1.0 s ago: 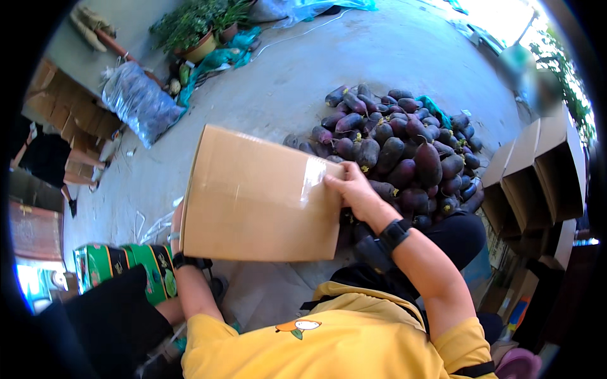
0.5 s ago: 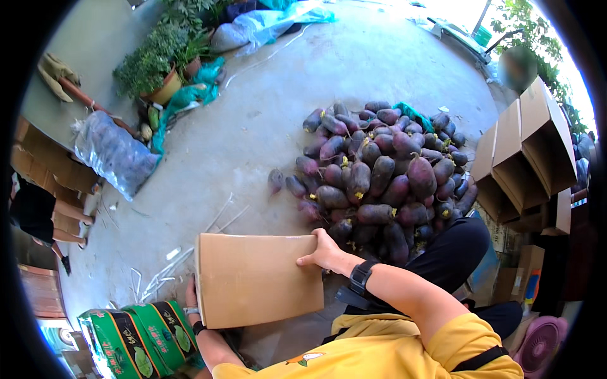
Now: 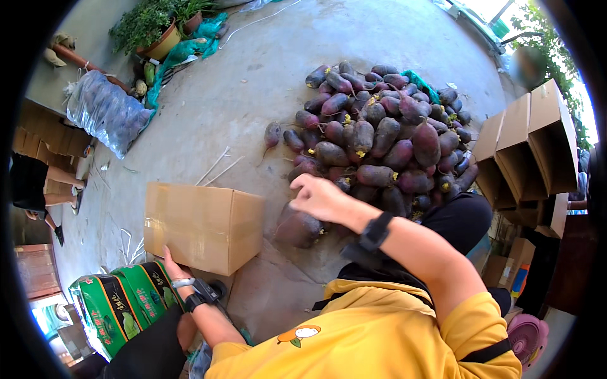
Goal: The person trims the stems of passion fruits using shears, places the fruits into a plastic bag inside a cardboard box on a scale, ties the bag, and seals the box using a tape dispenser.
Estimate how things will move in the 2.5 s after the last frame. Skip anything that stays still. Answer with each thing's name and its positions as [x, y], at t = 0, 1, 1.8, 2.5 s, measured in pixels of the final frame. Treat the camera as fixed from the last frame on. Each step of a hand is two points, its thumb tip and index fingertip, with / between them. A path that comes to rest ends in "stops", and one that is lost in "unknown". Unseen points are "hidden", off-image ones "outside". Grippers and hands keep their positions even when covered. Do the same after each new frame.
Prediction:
open empty cardboard box: [553, 137] [553, 137] [550, 145] [547, 238]
left hand: [160, 250]/[162, 244] [502, 130]/[499, 113] [549, 100]/[539, 92] unknown
right hand: [293, 204]/[297, 189] [508, 271]/[506, 267] [506, 277]/[508, 272] [539, 345]/[543, 345]

